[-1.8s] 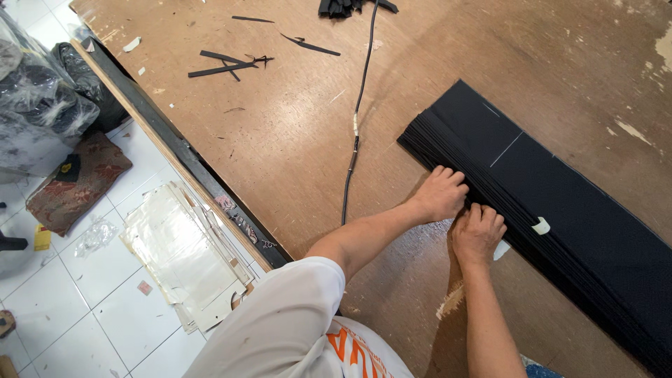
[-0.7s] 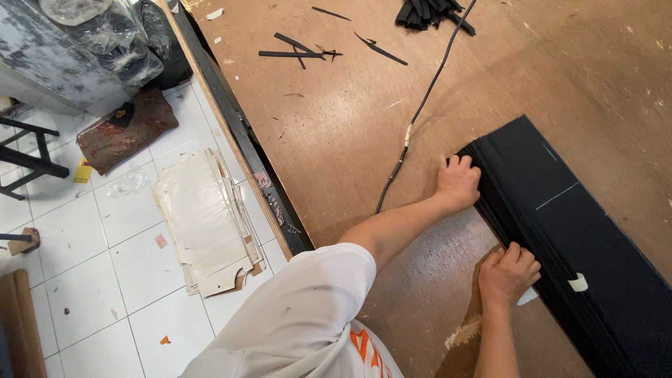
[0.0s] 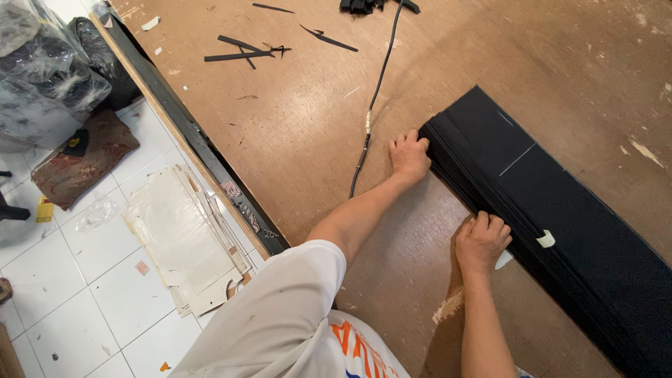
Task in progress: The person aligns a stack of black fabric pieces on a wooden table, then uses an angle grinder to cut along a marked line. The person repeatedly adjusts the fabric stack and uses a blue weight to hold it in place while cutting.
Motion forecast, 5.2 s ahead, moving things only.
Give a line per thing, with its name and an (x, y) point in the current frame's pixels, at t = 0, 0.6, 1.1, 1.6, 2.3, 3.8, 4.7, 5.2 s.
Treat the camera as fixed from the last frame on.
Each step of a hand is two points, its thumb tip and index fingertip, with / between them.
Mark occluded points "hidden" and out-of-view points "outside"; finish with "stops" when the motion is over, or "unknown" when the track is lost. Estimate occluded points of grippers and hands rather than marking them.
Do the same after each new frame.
stack of black fabric pieces: (560, 235) (557, 240) (550, 244) (553, 248) (554, 247) stops
left hand: (429, 155)/(430, 143) (454, 199)/(459, 191) (450, 204)/(461, 194) (446, 216)/(459, 205) (446, 221)/(457, 210) (451, 193)/(462, 187) (450, 198)/(459, 196) (450, 205)/(451, 202)
right hand: (472, 219)/(480, 213) (472, 223)/(476, 215) (470, 229)/(479, 220) (467, 237)/(479, 229) (466, 235)/(479, 227) (470, 223)/(485, 219) (468, 227)/(478, 215) (467, 228)/(477, 228)

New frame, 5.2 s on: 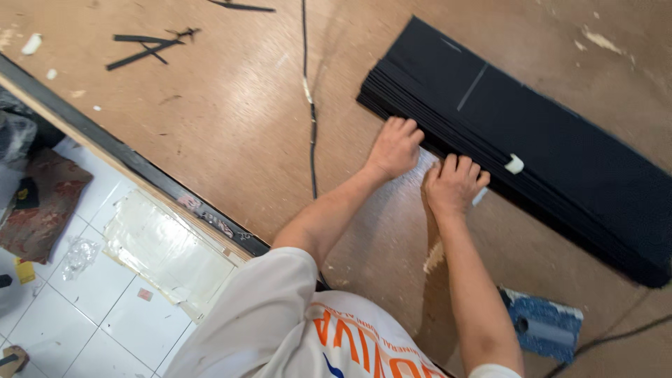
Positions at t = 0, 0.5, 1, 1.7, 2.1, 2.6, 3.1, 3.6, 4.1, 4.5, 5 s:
left hand: (416, 144)/(416, 140) (415, 141)/(423, 128) (416, 142)/(425, 129) (418, 150)/(415, 148) (419, 140)/(425, 126) (416, 153)/(429, 138) (418, 155)/(429, 142) (419, 154)/(424, 145) (422, 153)/(418, 149) (420, 148)/(414, 147) (417, 145)/(417, 133)
right hand: (439, 161)/(449, 158) (454, 162)/(458, 158) (452, 164)/(455, 165) (439, 167)/(440, 154) (444, 162)/(450, 152) (440, 171)/(448, 164) (439, 176)/(447, 163) (437, 174)/(444, 161) (433, 170)/(441, 161) (473, 183)/(482, 192) (484, 187)/(488, 183)

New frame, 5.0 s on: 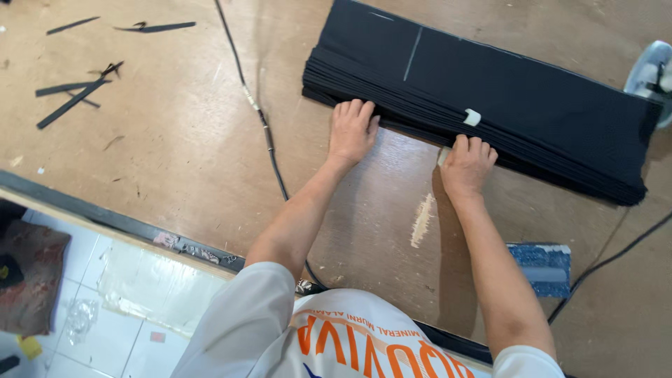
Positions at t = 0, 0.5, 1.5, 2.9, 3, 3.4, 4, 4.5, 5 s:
left hand: (376, 118)/(373, 106) (376, 117)/(374, 111) (382, 110)/(377, 108) (374, 114)/(381, 101) (374, 114)/(381, 103) (373, 116)/(382, 108) (375, 120)/(375, 114) (377, 114)/(373, 112) (357, 99)/(356, 98)
right hand: (452, 143)/(455, 138) (412, 134)/(416, 125) (389, 119)/(395, 115) (404, 121)/(410, 111) (404, 123)/(407, 108) (398, 124)/(395, 113) (389, 130)/(388, 114) (401, 131)/(400, 120) (417, 135)/(425, 132)

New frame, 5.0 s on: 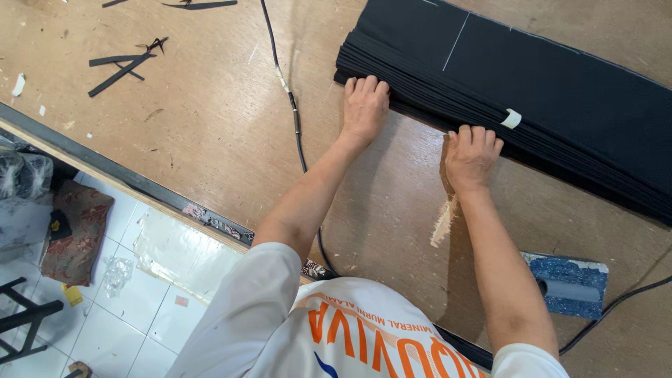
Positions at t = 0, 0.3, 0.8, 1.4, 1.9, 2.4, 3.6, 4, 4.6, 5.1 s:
left hand: (389, 89)/(388, 87) (393, 97)/(410, 87) (403, 110)/(419, 101) (404, 122)/(420, 109) (410, 116)/(407, 113) (384, 102)/(385, 97) (400, 99)/(413, 96) (407, 106)/(417, 104) (408, 109)/(418, 105) (368, 95)/(366, 89)
right hand: (450, 132)/(459, 129) (453, 131)/(459, 125) (451, 136)/(460, 134) (432, 133)/(439, 118) (437, 137)/(440, 126) (430, 133)/(437, 131) (438, 127)/(443, 125) (439, 131)/(441, 117) (419, 129)/(417, 115) (429, 130)/(438, 124)

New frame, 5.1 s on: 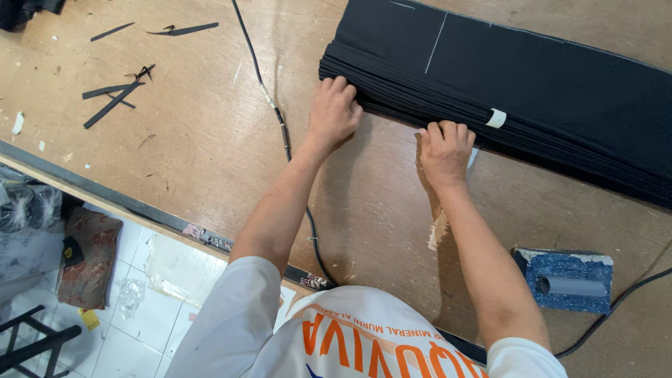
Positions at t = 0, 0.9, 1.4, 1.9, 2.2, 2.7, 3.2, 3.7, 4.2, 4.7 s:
stack of black fabric pieces: (506, 102) (511, 98) (508, 94) (494, 94) (486, 91) stops
left hand: (355, 103)/(353, 98) (350, 94)/(343, 92) (350, 87)/(342, 89) (344, 91)/(335, 88) (343, 99)/(348, 87) (372, 103)/(380, 96) (379, 107)/(385, 107) (375, 116)/(381, 110) (370, 107)/(389, 86) (372, 107)/(386, 95)
right hand: (420, 132)/(428, 126) (418, 132)/(426, 123) (416, 130)/(425, 123) (410, 131)/(418, 125) (412, 126)/(421, 118) (416, 126)/(421, 117) (417, 129)/(420, 123) (405, 124)/(411, 116) (413, 116)/(425, 103) (414, 116)/(424, 106)

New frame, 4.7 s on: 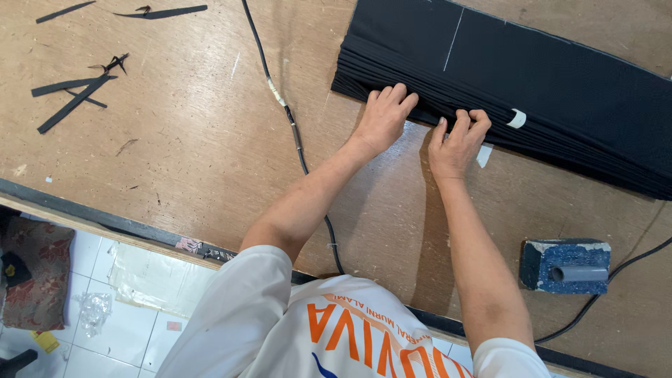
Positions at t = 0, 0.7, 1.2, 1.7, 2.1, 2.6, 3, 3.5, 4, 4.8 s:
left hand: (399, 108)/(416, 97) (397, 113)/(419, 95) (399, 115)/(401, 117) (399, 105)/(415, 92) (400, 106)/(418, 90) (402, 111)/(419, 96) (403, 114)/(404, 116) (398, 110)/(410, 97) (395, 111)/(403, 109) (402, 113)/(412, 106)
right hand: (443, 118)/(456, 109) (437, 123)/(443, 120) (435, 133)/(438, 123) (444, 128)/(456, 118) (445, 128)/(460, 115) (442, 129)/(455, 116) (438, 131)/(445, 124) (437, 130)/(449, 118) (440, 130)/(456, 115) (434, 132)/(440, 127)

